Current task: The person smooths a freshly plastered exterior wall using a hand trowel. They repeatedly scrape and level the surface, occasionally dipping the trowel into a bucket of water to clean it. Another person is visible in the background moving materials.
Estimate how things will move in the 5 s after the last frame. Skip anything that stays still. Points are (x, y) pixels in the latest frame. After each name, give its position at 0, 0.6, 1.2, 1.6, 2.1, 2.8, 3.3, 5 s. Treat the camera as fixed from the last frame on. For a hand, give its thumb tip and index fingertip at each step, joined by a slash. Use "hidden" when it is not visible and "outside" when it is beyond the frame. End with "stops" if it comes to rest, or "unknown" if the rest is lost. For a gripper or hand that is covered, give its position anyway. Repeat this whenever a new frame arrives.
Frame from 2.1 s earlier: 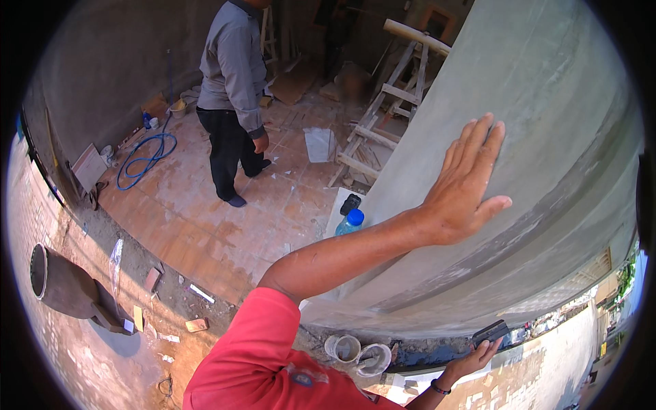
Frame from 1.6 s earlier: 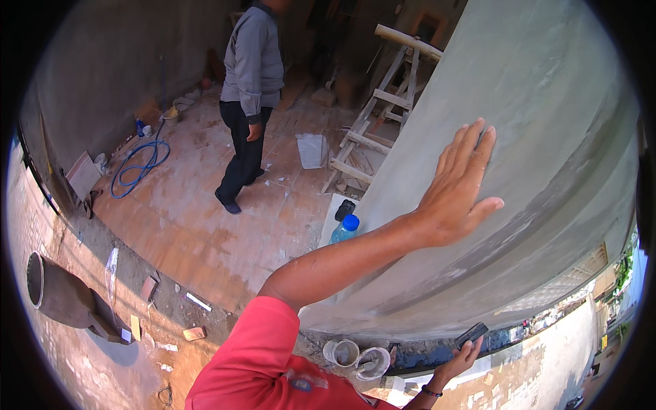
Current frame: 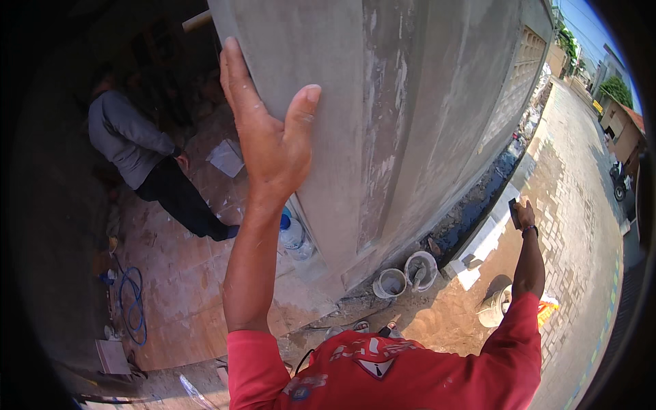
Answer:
black rectangular sponge float: (515, 213) (531, 191) (463, 298) (454, 289) (452, 299) (441, 308) (426, 307) (421, 307)
left hand: (313, 88)/(234, 47) (351, 83)/(269, 34) (348, 89)/(259, 37) (336, 82)/(252, 37) (347, 87)/(259, 36) (332, 83)/(248, 38) (290, 82)/(229, 58) unknown
right hand: (514, 205)/(524, 203) (529, 181)/(540, 182) (460, 289)/(463, 290) (452, 283)/(455, 283) (451, 290)/(452, 294) (441, 299)/(440, 303) (423, 302)/(433, 301) (428, 306)/(420, 306)

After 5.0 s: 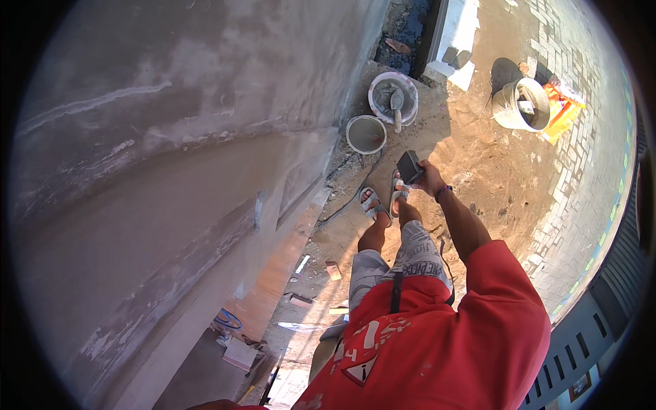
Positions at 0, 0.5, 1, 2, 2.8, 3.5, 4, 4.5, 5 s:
black rectangular sponge float: (410, 167) (364, 138) (370, 138) (436, 70) hidden hidden hidden hidden hidden
right hand: (417, 163)/(409, 165) (363, 146)/(364, 133) (373, 140)/(374, 134) (444, 100)/(457, 60) unknown

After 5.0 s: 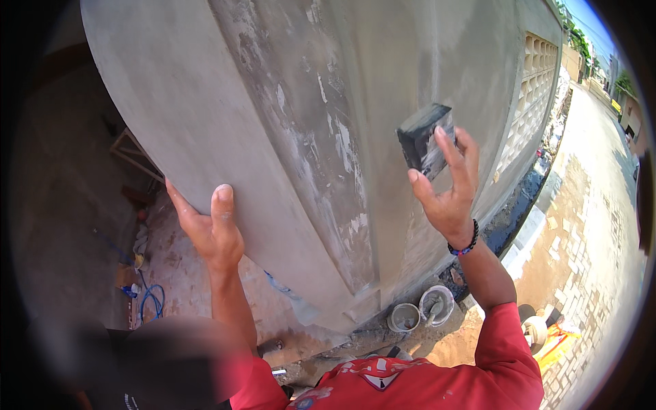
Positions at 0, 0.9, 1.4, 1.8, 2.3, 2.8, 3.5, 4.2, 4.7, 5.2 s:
black rectangular sponge float: (426, 139) (416, 139) (436, 89) (426, 189) (409, 222) (405, 202) (408, 235) (405, 207) outside (450, 40)
left hand: (224, 182)/(183, 155) (221, 179)/(178, 155) (219, 178)/(178, 153) (219, 178)/(179, 152) (222, 177)/(182, 151) (227, 175)/(184, 150) (231, 173)/(187, 147) (233, 175)/(185, 147) (237, 175)/(183, 145) (239, 176)/(186, 144)
right hand: (416, 173)/(439, 131) (403, 169)/(427, 134) (418, 131)/(449, 89) (412, 210)/(442, 178) (405, 234)/(428, 205) (393, 217)/(417, 188) (398, 245)/(418, 223) (395, 220)/(416, 192) outside (444, 61)/(471, 21)

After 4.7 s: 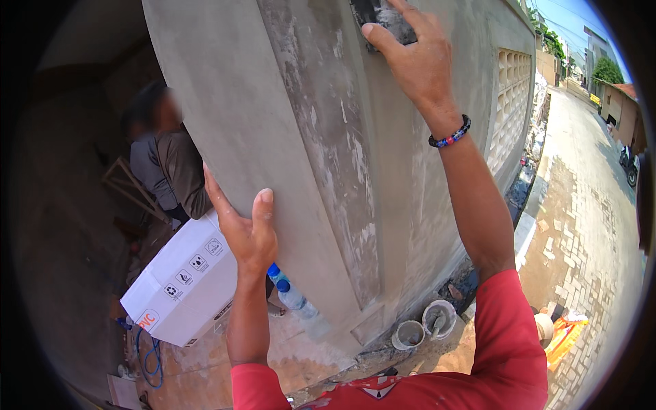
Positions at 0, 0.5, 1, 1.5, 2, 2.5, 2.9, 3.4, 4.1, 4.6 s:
black rectangular sponge float: (381, 18) (433, 69) (417, 176) outside outside (408, 142) (411, 207) (411, 253) (423, 229) (410, 258)
left hand: (265, 187)/(210, 161) (266, 188)/(212, 161) (271, 188)/(216, 158) (269, 190)/(214, 159) (266, 193)/(212, 163) (262, 189)/(210, 163) (267, 183)/(217, 159) (248, 185)/(203, 162) stops
right hand: (378, 39)/outside (429, 87)/(449, 52) (416, 185)/(432, 151) outside (421, 14)/outside (405, 148)/(419, 109) outside (403, 260)/(420, 241) (410, 240)/(433, 221) (402, 263)/(421, 244)

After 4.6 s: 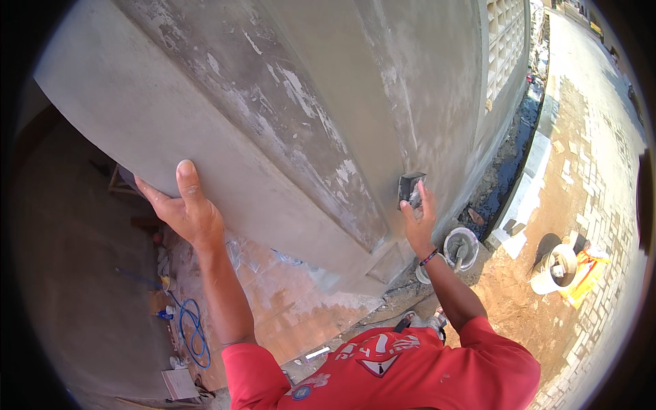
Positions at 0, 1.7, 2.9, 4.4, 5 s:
black rectangular sponge float: (411, 191) (388, 164) (384, 81) (370, 92) (372, 7)
left hand: (179, 161)/(147, 151) (179, 155)/(141, 149) (193, 157)/(146, 150) (209, 150)/(149, 141) (208, 156)/(152, 147)
right hand: (403, 197)/(420, 173) (379, 185)/(398, 158) (377, 116)/(389, 81) (368, 107)/(376, 71) (358, 32)/outside

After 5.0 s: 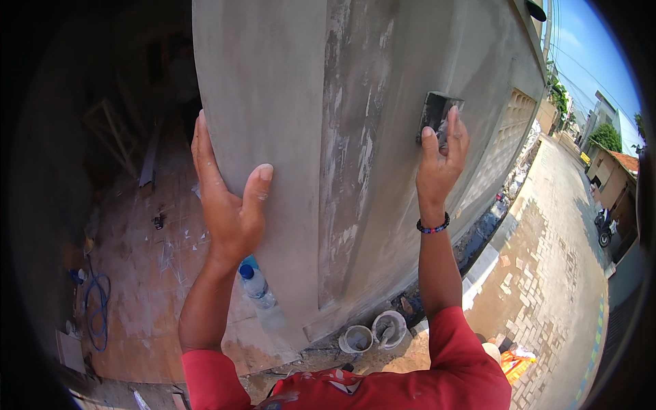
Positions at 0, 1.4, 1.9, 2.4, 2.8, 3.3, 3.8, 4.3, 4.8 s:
black rectangular sponge float: (440, 120) (443, 57) (420, 139) (427, 143) (427, 144) (423, 154) (418, 92) outside (436, 39)
left hand: (261, 167)/(206, 119) (244, 168)/(194, 129) (249, 159)/(197, 123) (250, 158)/(199, 123) (250, 160)/(200, 123) (251, 163)/(200, 123) (256, 168)/(201, 122) (263, 172)/(207, 120) (263, 169)/(209, 119)
right hand: (419, 132)/(445, 105) (430, 76)/(454, 49) (402, 154)/(430, 129) (405, 160)/(434, 138) (401, 160)/(431, 138) (404, 161)/(432, 139) (403, 114)/(428, 84) unknown

